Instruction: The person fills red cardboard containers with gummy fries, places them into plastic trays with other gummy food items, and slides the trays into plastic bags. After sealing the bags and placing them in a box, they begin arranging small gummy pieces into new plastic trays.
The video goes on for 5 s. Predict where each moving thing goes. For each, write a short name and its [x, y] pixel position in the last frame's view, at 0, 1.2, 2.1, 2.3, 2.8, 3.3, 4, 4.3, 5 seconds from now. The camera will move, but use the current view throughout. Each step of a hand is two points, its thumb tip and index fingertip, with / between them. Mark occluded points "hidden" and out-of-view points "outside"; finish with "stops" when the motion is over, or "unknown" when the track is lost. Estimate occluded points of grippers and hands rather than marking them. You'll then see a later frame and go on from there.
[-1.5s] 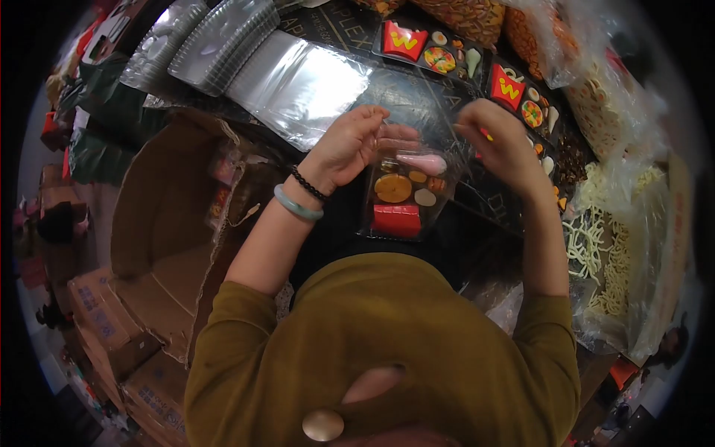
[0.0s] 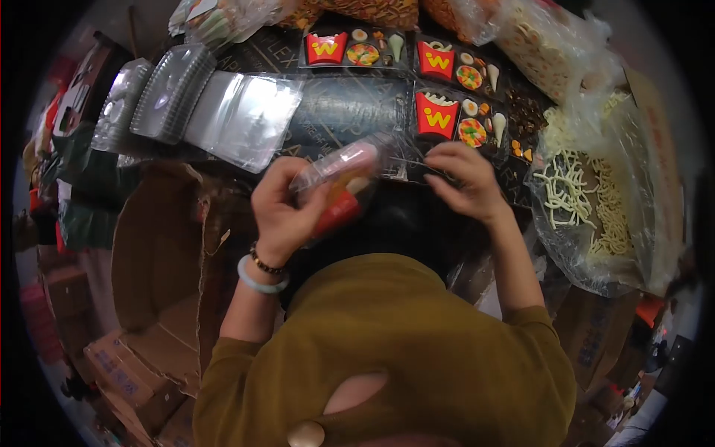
bagged gummy tray with pink cone: [338, 186] [348, 213] stops
gummy tray with white cone: [459, 121] [459, 121] [459, 121] [459, 121] [459, 121] [459, 121] [459, 121] [365, 112] [359, 113]
clear plastic tray lid: hidden hidden hidden hidden [174, 75] [172, 76] [366, 110] stops
left hand: [326, 184]/[314, 173] [172, 95]/[165, 106] [175, 93]/[165, 108] [173, 90]/[163, 108] [174, 91]/[164, 107] [152, 99]/[153, 94] [321, 87]/[318, 88] [330, 80]/[318, 70] [318, 97]/[313, 92]
right hand: [435, 179]/[432, 163] [396, 153]/[410, 95] [405, 164]/[417, 114] [405, 164]/[418, 115] [406, 167]/[416, 120] [409, 163]/[420, 119] [424, 91]/[430, 75] [384, 159]/[374, 83] [343, 148]/[331, 98]

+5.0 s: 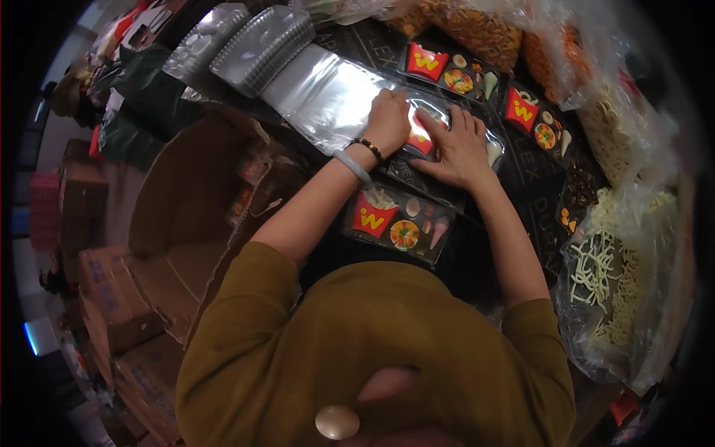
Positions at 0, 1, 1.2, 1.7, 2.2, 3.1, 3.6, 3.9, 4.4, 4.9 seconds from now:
gummy tray with white cone: [445, 136] [446, 135] [444, 135] [447, 136] [446, 137] [407, 143] [387, 124] [402, 141] [416, 173] [392, 205]
clear plastic tray lid: [445, 134] [444, 137] [441, 136] [445, 137] [444, 137] [401, 143] [383, 124] [398, 142] [409, 182] [387, 206]
clear plastic bag: [341, 106] [341, 106] [327, 95] [334, 93] [327, 94] [335, 98] [353, 109] [388, 134] [421, 159] [393, 191]
left hand: [408, 106]/[405, 99] [351, 134]/[349, 133] [351, 119]/[341, 122] [337, 131]/[356, 109] [360, 121]/[366, 112] [332, 118]/[344, 86] [345, 150]/[377, 108] [398, 174]/[427, 132] [348, 147]/[380, 133] [385, 113]/[394, 114]
right hand: [417, 163]/[422, 112] [426, 166]/[435, 112] [427, 165]/[434, 110] [425, 163]/[433, 112] [423, 162]/[431, 111] [395, 172]/[378, 116] [391, 137]/[428, 92] [449, 165]/[443, 154] [468, 190]/[487, 173] [429, 126]/[425, 114]

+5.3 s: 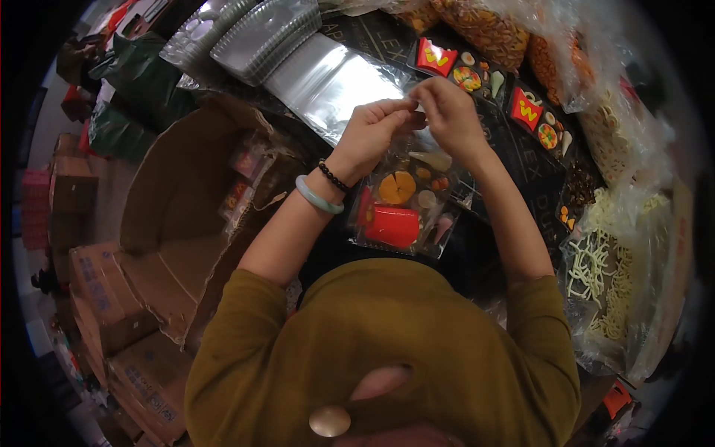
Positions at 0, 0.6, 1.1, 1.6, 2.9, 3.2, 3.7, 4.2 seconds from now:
gummy tray with white cone: [402, 199] [407, 202] [406, 188] [406, 224] stops
gummy tray with cream cone: [540, 122] [540, 122] [540, 122] [534, 139] [470, 147] stops
gummy tray with green cone: [460, 68] [460, 68] [460, 68] [460, 68] [446, 63] [435, 56] [442, 58] [442, 58]
clear plastic tray lid: [402, 199] [409, 201] [416, 188] [410, 225] hidden hidden hidden hidden
clear plastic bag: [403, 184] [407, 200] [406, 188] [406, 224] stops
left hand: [406, 112]/[418, 107] [384, 139]/[400, 128] [407, 174]/[407, 155] [426, 265]/[443, 237] [267, 37]/[256, 46] [274, 36]/[258, 47] [271, 34]/[258, 45] [258, 40]/[262, 35]
right hand: [423, 94]/[418, 92] [472, 180]/[462, 171] [498, 195]/[499, 184] [521, 166]/[544, 118] [446, 94]/[455, 43] [443, 82]/[449, 33] [503, 150]/[516, 113] [519, 193]/[534, 161]

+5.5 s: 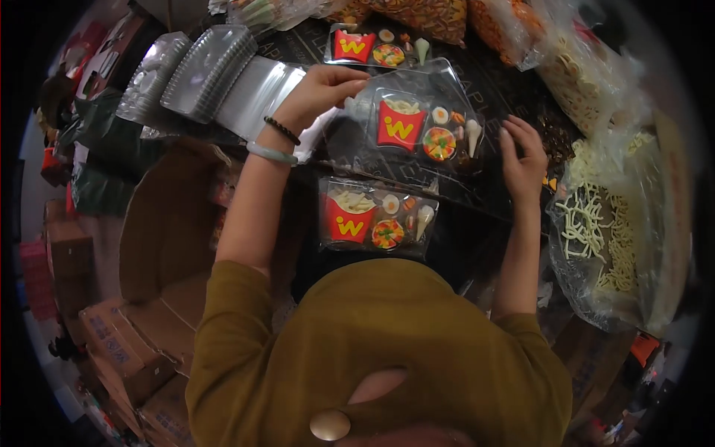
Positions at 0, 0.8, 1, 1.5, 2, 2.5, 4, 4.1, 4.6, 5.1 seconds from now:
gummy tray with cream cone: [428, 131] [420, 131] [418, 127] [420, 128] [420, 128] [418, 126] [351, 120] [351, 119] [353, 125] [352, 139]
clear plastic tray lid: [413, 103] [421, 129] [417, 125] [419, 129] [419, 129] [416, 127] [350, 120] [349, 120] [348, 126] [346, 143]
clear plastic bag: hidden hidden [291, 111] [287, 106] [290, 108] [290, 110] [314, 111] [314, 111] [333, 123] [356, 144]
left hand: [364, 85]/[368, 80] [383, 105]/[373, 100] [379, 113]/[371, 98] [310, 142]/[308, 140] [303, 124]/[301, 126] [281, 130]/[282, 113] [306, 159]/[333, 113] [308, 159]/[333, 114] [366, 162]/[383, 114] [392, 208]/[445, 160]
right hand: [498, 133]/[506, 122] [420, 168]/[425, 106] [397, 160]/[397, 106] [398, 158]/[401, 104] [398, 159]/[401, 104] [403, 158]/[401, 101] [407, 124]/[425, 103] [387, 146]/[401, 83] [400, 152]/[412, 105] [413, 146]/[419, 101]

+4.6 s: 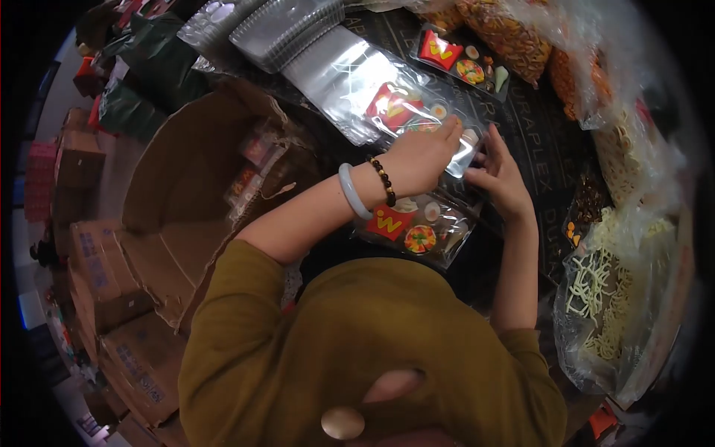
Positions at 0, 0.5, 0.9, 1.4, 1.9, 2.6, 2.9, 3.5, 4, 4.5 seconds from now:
gummy tray with cream cone: [422, 125] [427, 139] [441, 224] [427, 211] [432, 208] [432, 216] [473, 234] [428, 229] stops
gummy tray with green cone: [463, 61] [463, 61] [463, 61] [463, 61] [463, 61] [463, 61] [463, 61] [463, 61] [459, 67] [459, 100]
clear plastic tray lid: [422, 125] [428, 142] [443, 232] [427, 213] [436, 208] [437, 217] [484, 235] hidden hidden hidden
clear plastic bag: [408, 117] [435, 145] [446, 204] [428, 200] [433, 204] [433, 214] [474, 234] [428, 229] stops
left hand: [428, 165]/[459, 126] [459, 217]/[518, 191] [435, 111]/[437, 115] [426, 127]/[438, 125] [419, 128]/[432, 129] [438, 178]/[436, 173] [456, 261]/[492, 250] [368, 67]/[361, 54] [291, 27]/[279, 32] [283, 35]/[283, 27]
right hand: [467, 167]/[484, 127] [483, 167]/[501, 128] [510, 146]/[513, 138] [436, 126]/[429, 112] [537, 150]/[537, 141] [492, 201]/[489, 199] [507, 304]/[505, 307] [537, 220]/[548, 216] [458, 99]/[467, 53] [528, 217]/[531, 219]

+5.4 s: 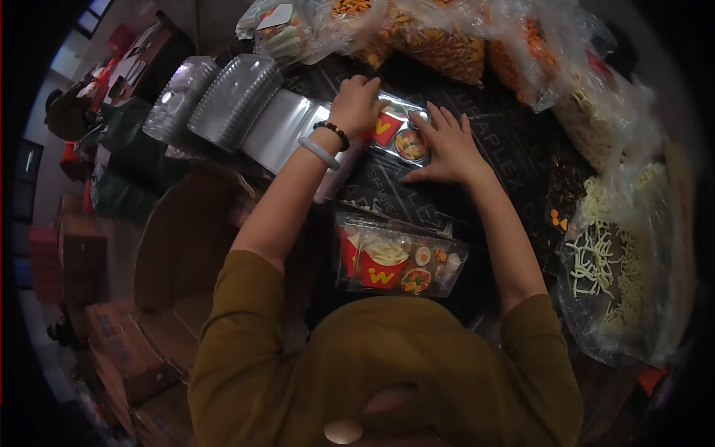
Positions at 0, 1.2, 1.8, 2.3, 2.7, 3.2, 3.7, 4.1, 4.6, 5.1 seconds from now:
gummy tray with green cone: [404, 134] [400, 134] [398, 134] [395, 131] [395, 129] [405, 136] [415, 134] [415, 137] [380, 179] [362, 158]
clear plastic tray lid: [404, 132] [398, 128] [396, 131] [393, 129] [394, 129] [404, 136] [414, 134] [414, 138] [377, 180] [360, 159]
clear plastic bag: hidden [304, 145] [304, 145] [304, 145] [304, 145] [301, 141] [302, 144] [301, 143] [309, 146] [321, 146]
white paper card: hidden [282, 10] [329, 76] [325, 87] stops
left hand: [382, 101]/[378, 78] [283, 27]/[279, 27] [328, 85]/[324, 81] [259, 122]/[252, 117] [352, 184]/[337, 171] [327, 165]/[326, 161] [322, 158]/[313, 169] [318, 176]/[345, 147] [309, 166]/[317, 133] [347, 195]/[361, 154]
right hand: [411, 181]/[414, 114] [400, 167]/[408, 111] [402, 168]/[404, 116] [399, 163]/[400, 117] [397, 162]/[396, 116] [410, 168]/[413, 118] [415, 167]/[419, 116] [420, 165]/[421, 116] [393, 207]/[367, 156] [376, 175]/[391, 128]

